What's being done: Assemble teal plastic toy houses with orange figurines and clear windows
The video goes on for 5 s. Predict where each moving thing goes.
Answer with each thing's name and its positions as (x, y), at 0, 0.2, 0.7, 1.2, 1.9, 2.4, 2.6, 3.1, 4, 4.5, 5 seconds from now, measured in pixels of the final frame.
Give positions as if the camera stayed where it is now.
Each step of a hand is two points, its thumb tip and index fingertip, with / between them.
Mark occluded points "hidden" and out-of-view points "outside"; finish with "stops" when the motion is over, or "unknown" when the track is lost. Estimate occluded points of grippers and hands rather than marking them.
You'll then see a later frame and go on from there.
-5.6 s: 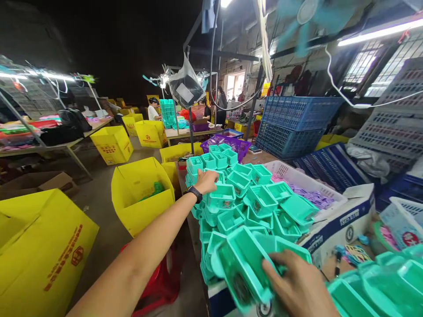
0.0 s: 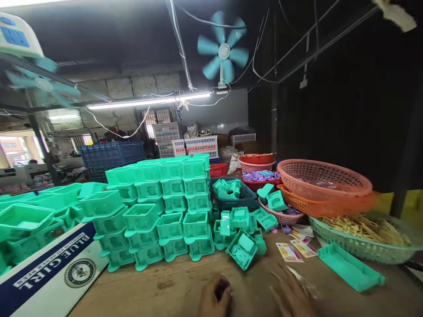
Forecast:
teal toy house half shell: (225, 224) (225, 224) (225, 224) (223, 219) (202, 291) (202, 295) (203, 293) (205, 294) (207, 296) (207, 299) (201, 311)
teal tray-shaped house half: (349, 267) (349, 267) (349, 267) (349, 267) (349, 267) (349, 267) (349, 267) (349, 267) (347, 265) (310, 280) (270, 297)
teal house piece with rounded base: (240, 217) (240, 217) (240, 217) (241, 217) (250, 311) (251, 293) (252, 291) (255, 286) (268, 268) stops
left hand: (235, 289)/(229, 293) (232, 285)/(229, 293) (232, 281)/(231, 282) (228, 233)/(230, 213) outside/(207, 283) outside/(193, 264) outside/(200, 257) outside/(202, 260) outside/(202, 265) outside/(204, 268) outside/(205, 276)
right hand: (272, 291)/(266, 275) (270, 298)/(265, 282) (275, 277)/(267, 269) (244, 222)/(241, 225) (253, 295)/(249, 296) (268, 278)/(261, 265) (251, 293)/(260, 259) (247, 298)/(265, 257) (344, 279)/(358, 268) unknown

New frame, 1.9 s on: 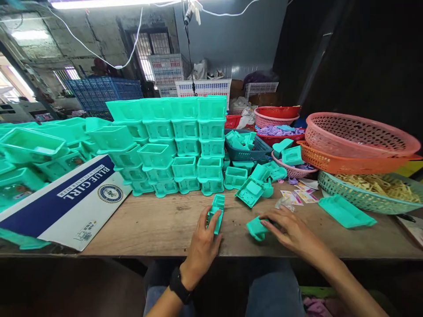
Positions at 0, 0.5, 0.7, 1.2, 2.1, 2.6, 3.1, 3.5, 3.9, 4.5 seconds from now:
teal toy house half shell: (216, 214) (216, 216) (216, 215) (217, 216) (218, 217) (218, 219) (215, 225) (216, 228) stops
teal tray-shaped house half: (346, 212) (346, 212) (346, 212) (346, 212) (345, 210) (307, 216) (269, 222) (239, 228) (236, 229) (229, 233)
teal house piece with rounded base: (258, 229) (258, 219) (258, 218) (260, 215) (274, 205) stops
left hand: (216, 230)/(222, 209) (224, 235)/(207, 196) (229, 239)/(213, 192) (227, 244)/(214, 194) (224, 240)/(214, 198) (226, 244)/(215, 200) (225, 256)/(217, 205) (227, 261)/(216, 208) (228, 258)/(217, 210) (227, 256)/(214, 211)
right hand: (262, 220)/(256, 220) (276, 211)/(269, 202) (257, 219)/(269, 199) (250, 221)/(272, 197) (341, 218)/(355, 212) unknown

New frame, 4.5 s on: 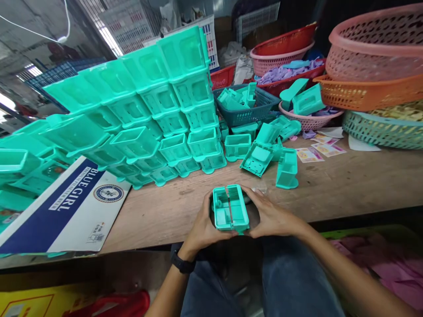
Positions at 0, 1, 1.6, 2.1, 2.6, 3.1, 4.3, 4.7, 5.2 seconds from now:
teal tray-shaped house half: (238, 208) (238, 208) (238, 207) (235, 207) (233, 206) (229, 208) (220, 211) (214, 214) (212, 213)
left hand: (239, 235)/(217, 190) (241, 237)/(218, 190) (242, 239)/(217, 190) (242, 237)/(219, 191) (240, 238)/(218, 191) (239, 242)/(219, 190) (230, 230)/(213, 200) (230, 234)/(211, 204) (236, 232)/(215, 205)
right hand: (247, 232)/(235, 184) (241, 237)/(232, 184) (242, 235)/(228, 183) (241, 235)/(229, 184) (241, 234)/(228, 186) (237, 235)/(230, 186) (235, 225)/(235, 193) (240, 183)/(223, 192) (237, 181)/(225, 195)

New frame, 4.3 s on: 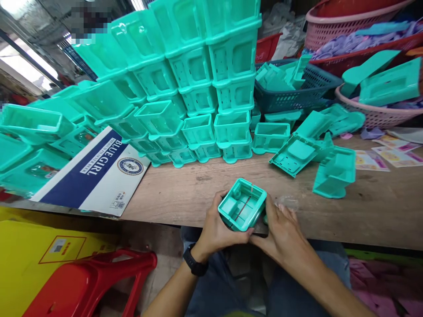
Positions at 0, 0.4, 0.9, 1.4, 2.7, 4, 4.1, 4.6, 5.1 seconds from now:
teal toy house half shell: (236, 202) (244, 203) (248, 204) (250, 205) (253, 207) (242, 201) (242, 201) (246, 197) (247, 203)
teal tray-shaped house half: (249, 209) (251, 214) (255, 214) (257, 214) (255, 216) hidden hidden hidden hidden
left hand: (252, 228)/(235, 192) (249, 233)/(233, 196) (258, 232)/(236, 198) (255, 232)/(238, 198) (266, 229)/(245, 184) (264, 214)/(252, 182) (265, 213)/(256, 182) (259, 203)/(260, 189) (250, 212)/(232, 191)
right hand: (255, 222)/(261, 190) (272, 180)/(246, 185) (270, 178)/(248, 190) (274, 177)/(255, 189) (258, 185)/(245, 183) (229, 195)/(237, 191) (230, 195)/(237, 191) (237, 190)/(238, 191) (273, 198)/(266, 176)

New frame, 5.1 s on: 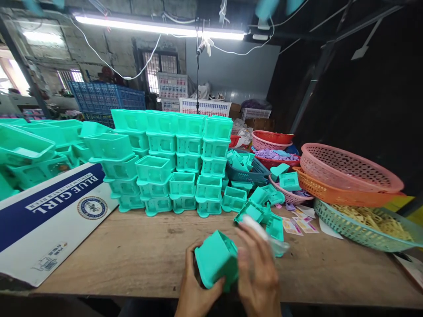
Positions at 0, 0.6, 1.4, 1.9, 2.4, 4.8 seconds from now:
teal toy house half shell: (215, 261) (221, 261) (223, 263) (231, 264) (232, 267) (215, 256)
left hand: (218, 271)/(203, 246) (221, 284)/(207, 245) (227, 286)/(211, 255) (236, 289)/(211, 257) (240, 290)/(221, 241) unknown
right hand: (236, 250)/(232, 231) (243, 234)/(225, 235) (242, 228)/(222, 235) (255, 236)/(233, 235) (252, 241)/(228, 237) (232, 269)/(230, 244)

